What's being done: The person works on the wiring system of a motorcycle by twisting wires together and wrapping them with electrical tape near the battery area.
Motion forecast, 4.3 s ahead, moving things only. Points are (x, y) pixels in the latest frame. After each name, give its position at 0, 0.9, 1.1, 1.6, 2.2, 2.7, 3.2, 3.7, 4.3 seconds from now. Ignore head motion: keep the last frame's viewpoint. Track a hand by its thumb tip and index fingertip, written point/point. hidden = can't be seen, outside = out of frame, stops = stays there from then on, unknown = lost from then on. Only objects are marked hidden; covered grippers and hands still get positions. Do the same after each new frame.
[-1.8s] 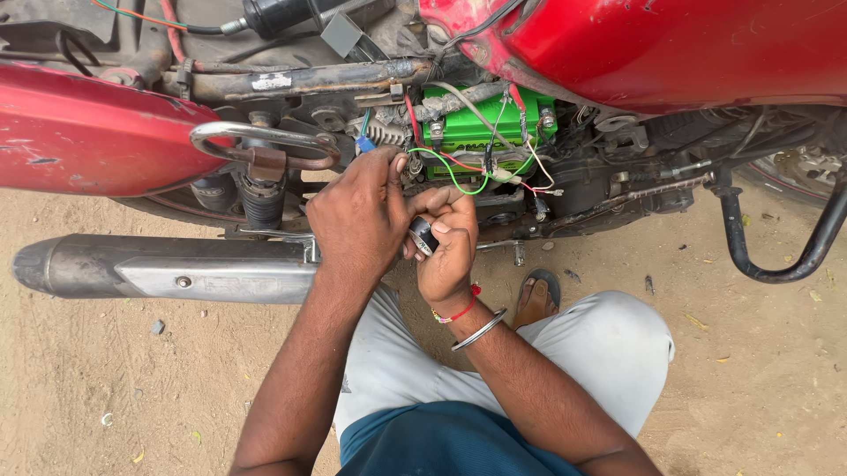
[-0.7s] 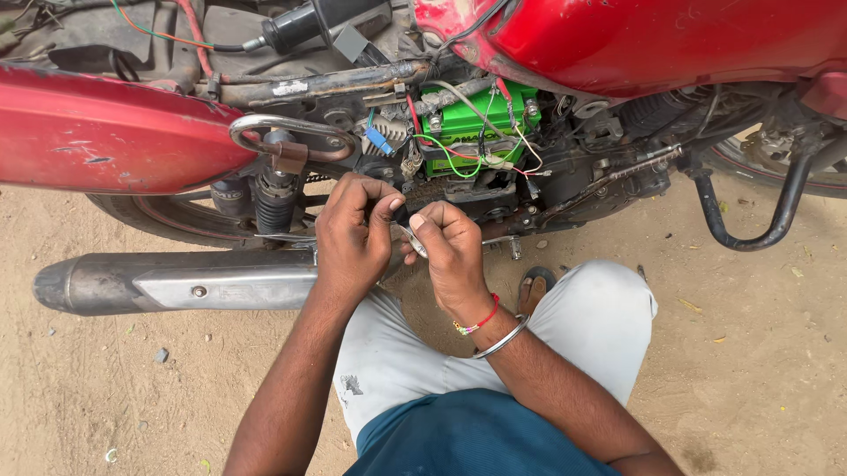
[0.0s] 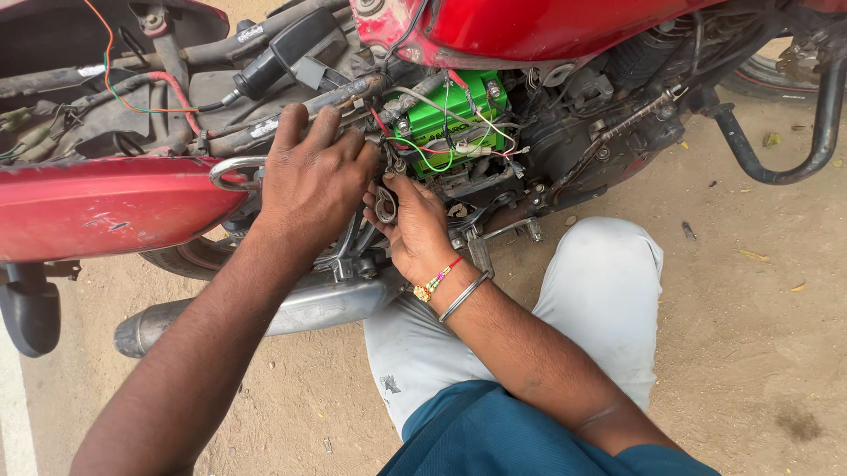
black electrical tape roll: (385, 205) (381, 202) (391, 196) (386, 193) (383, 168) (360, 149) (344, 146) (337, 138) (380, 174)
thin green wire: (422, 156) (423, 172) (419, 170) (423, 172) (427, 156) (424, 145) (415, 137) (430, 121) (417, 154)
blue wire connector: hidden hidden hidden (351, 170) (351, 166) (351, 162) (360, 158) (354, 144) (349, 164)
left hand: (362, 168)/(357, 159) (363, 174)/(355, 171) (358, 173)/(354, 172) (362, 191)/(358, 186) (362, 174)/(364, 170) (362, 171)/(360, 171) (367, 173)/(354, 181) (353, 164)/(338, 149) (376, 189)/(377, 186)
right hand: (391, 175)/(384, 177) (392, 173)/(384, 171) (393, 170)/(388, 168) (391, 168)/(387, 171) (407, 159)/(400, 157) (365, 137)/(371, 126) (357, 147)/(352, 118) (388, 167)/(349, 123) (383, 191)/(377, 168)

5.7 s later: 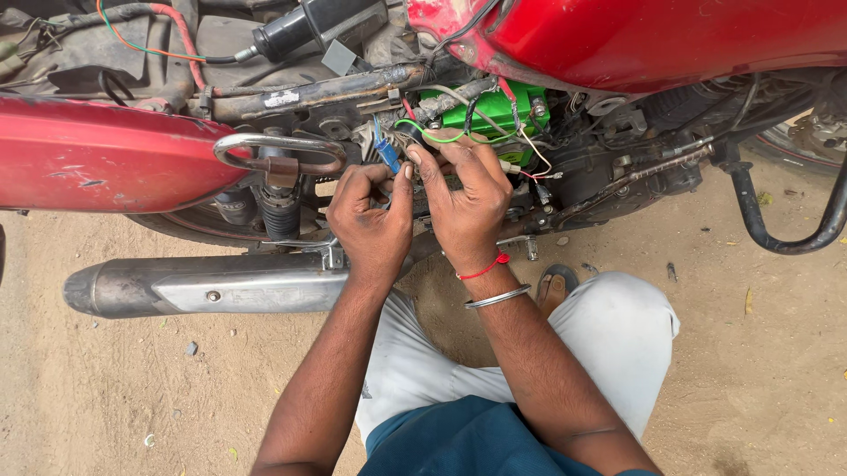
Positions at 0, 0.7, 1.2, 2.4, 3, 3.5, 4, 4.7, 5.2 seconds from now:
black electrical tape roll: (416, 149) (389, 197) hidden (420, 169) (422, 173) (424, 172) (419, 337) (450, 268) (473, 262)
thin green wire: (434, 138) (451, 120) (466, 114) (442, 144) (441, 141) (437, 140) (444, 134) (452, 150) (446, 148)
blue wire connector: (388, 156) (394, 149) (406, 145) (380, 148) (373, 140) (369, 142) (372, 130) (388, 142) (382, 145)
left hand: (405, 170)/(395, 180) (408, 171)/(398, 168) (421, 170)/(409, 164) (398, 161)/(394, 165) (407, 154)/(411, 159) (406, 150)/(408, 156) (407, 143)/(411, 150) (421, 149)/(416, 150) (401, 137)/(407, 162)
right hand: (418, 154)/(431, 131) (409, 141)/(415, 116) (424, 140)/(405, 106) (423, 180)/(432, 151) (415, 182)/(429, 152) (421, 170)/(419, 167) (391, 363)/(407, 352) (425, 275)/(442, 269) (447, 264)/(460, 256)

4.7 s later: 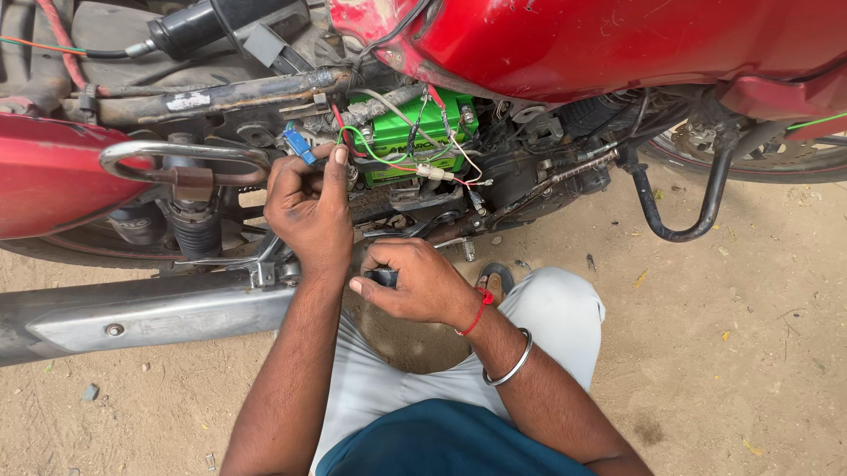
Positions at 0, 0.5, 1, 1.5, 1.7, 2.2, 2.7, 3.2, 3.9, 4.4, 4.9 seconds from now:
black electrical tape roll: (381, 276) (404, 269) (515, 220) (497, 281) (492, 282) (464, 299) (476, 288) (472, 299) (471, 275) (463, 275) (500, 297)
thin white wire with terminal: (464, 155) (464, 155) (470, 169) (447, 198) (438, 203) (429, 210) (432, 207) (434, 212) (415, 207) (428, 201) (464, 229)
red wire with white fuse holder: (434, 173) (434, 173) (435, 181) (422, 210) (414, 213) (408, 218) (413, 216) (413, 213) (416, 215) (408, 214) (422, 217)
thin green wire: (372, 153) (366, 151) (385, 166) stops
blue wire connector: (300, 145) (294, 149) (315, 163) stops
left hand: (339, 152)/(334, 154) (316, 140)/(325, 167) (472, 216)/(475, 199) (463, 250)/(467, 238) (451, 254)/(460, 239) (438, 264)/(445, 250) (436, 259)/(447, 250) (439, 268)/(445, 250) (411, 254)/(404, 247) (421, 268)/(425, 248) (438, 271)/(447, 255)
right hand: (355, 287)/(373, 278) (377, 273)/(390, 264) (480, 205)/(487, 199) (462, 267)/(467, 254) (456, 265)/(467, 257) (443, 275)/(448, 269) (446, 282)/(449, 286) (433, 296)/(444, 294) (456, 254)/(451, 255) (444, 265)/(435, 253) (479, 290)/(478, 297)

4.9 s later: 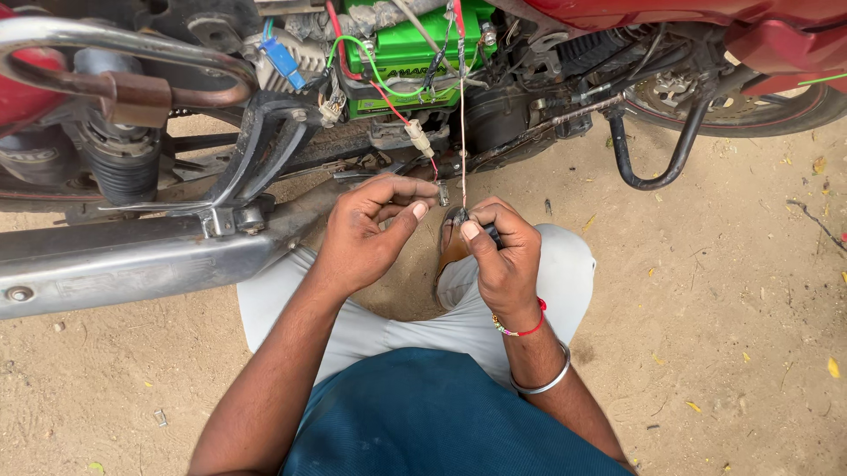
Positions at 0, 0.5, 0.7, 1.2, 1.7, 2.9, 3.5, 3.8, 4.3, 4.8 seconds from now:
black electrical tape roll: (490, 235) (484, 273) (497, 210) (488, 173) (569, 204) (556, 142) (535, 144) (549, 178) (522, 157) (566, 145)
thin white wire with terminal: (463, 156) (477, 111) (477, 111) (477, 111) (513, 131) (520, 111) (520, 122) (538, 140) (515, 140) (475, 89)
red wire with white fuse holder: (420, 138) (435, 136) (441, 137) (481, 146) (495, 96) stops
left hand: (425, 206)/(436, 188) (462, 211)/(455, 198) (461, 208)/(458, 195) (442, 153)/(448, 141) (498, 152)/(536, 129) (532, 134)/(537, 87) (529, 125)/(534, 117) (521, 135)/(537, 126) (512, 143)/(507, 140) (507, 154)/(529, 135)
right hand: (468, 228)/(465, 235) (461, 258)/(472, 246) (470, 194)/(483, 161) (469, 153)/(494, 119) (565, 185)/(559, 147) (557, 152)/(542, 155) (531, 158)/(528, 149) (564, 189)/(531, 193) (511, 176)/(520, 164) (572, 204)/(563, 146)

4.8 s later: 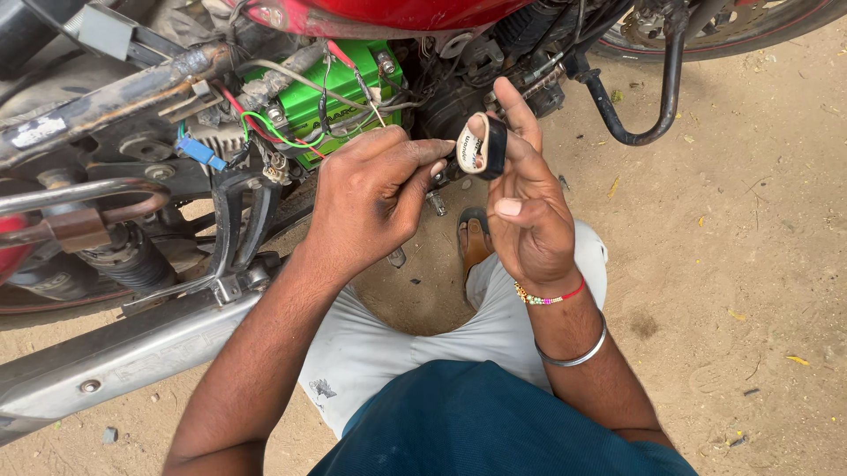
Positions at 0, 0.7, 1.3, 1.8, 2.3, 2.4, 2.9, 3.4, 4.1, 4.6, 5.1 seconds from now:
black electrical tape roll: (482, 147) (478, 184) (451, 137) (465, 186) (435, 138) (436, 143) (449, 190) (423, 151) (417, 184) (416, 209) (415, 226)
thin white wire with terminal: (381, 120) (379, 104) (366, 121) (376, 118) (376, 120) (373, 116) (364, 127) (365, 131) (346, 134) (332, 131) (305, 156)
red wire with white fuse holder: (328, 159) (328, 159) (328, 159) (328, 159) (328, 159) (328, 159) (328, 159) (328, 159) (328, 159) (328, 159) (349, 166)
left hand: (433, 170)/(445, 147) (434, 161)/(429, 160) (442, 163)/(433, 129) (435, 161)/(446, 152) (428, 169)/(428, 167) (429, 166)/(426, 169) (422, 173)/(421, 167) (418, 182)/(415, 178) (387, 166)/(384, 164) (316, 128)/(320, 125) (356, 199)/(359, 192)
right hand: (506, 202)/(480, 148) (498, 193)/(478, 190) (451, 167)/(457, 162) (475, 187)/(470, 205) (438, 176)/(448, 158) (438, 179)/(448, 166) (460, 199)/(455, 209) (440, 183)/(433, 154) (400, 186)/(390, 116) (349, 435)/(377, 429) (406, 197)/(398, 211)

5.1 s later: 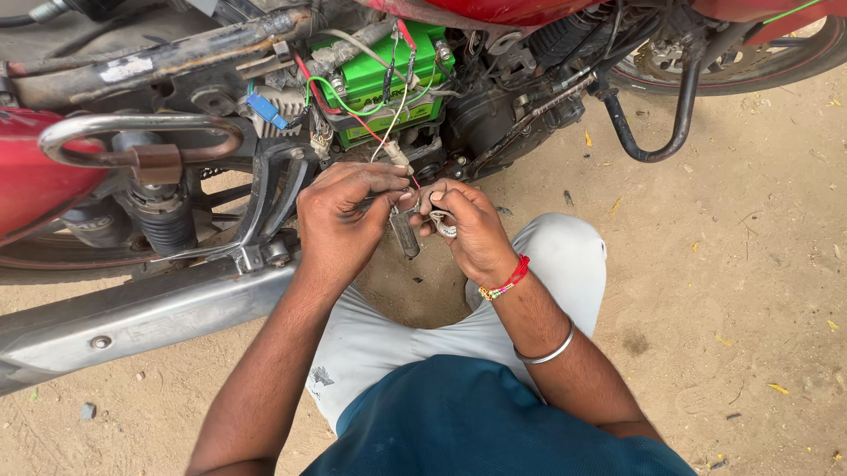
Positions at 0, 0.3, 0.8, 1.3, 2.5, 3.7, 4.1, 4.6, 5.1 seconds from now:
black electrical tape roll: (443, 223) (452, 196) (468, 148) (448, 146) (458, 175) (468, 174) (464, 139) (479, 171) hidden
thin white wire with terminal: (390, 127) (419, 76) stops
red wire with white fuse holder: (397, 156) (423, 150) (419, 127) (415, 129) (386, 135) (398, 125) (404, 133) (412, 145) (425, 129)
left hand: (397, 189)/(402, 182) (414, 185)/(427, 143) (426, 138)/(423, 111) (429, 142)/(434, 116) (439, 157)/(447, 145) (449, 148)/(442, 150) (455, 183)/(446, 165) (448, 190)/(462, 153) (447, 161)/(447, 157)
right hand: (437, 195)/(430, 208) (470, 166)/(459, 181) (482, 144)/(468, 124) (443, 165)/(451, 155) (455, 189)/(452, 198) (479, 192)/(462, 205) (466, 170)/(455, 138) (474, 181)/(474, 166) (472, 183)/(473, 169)

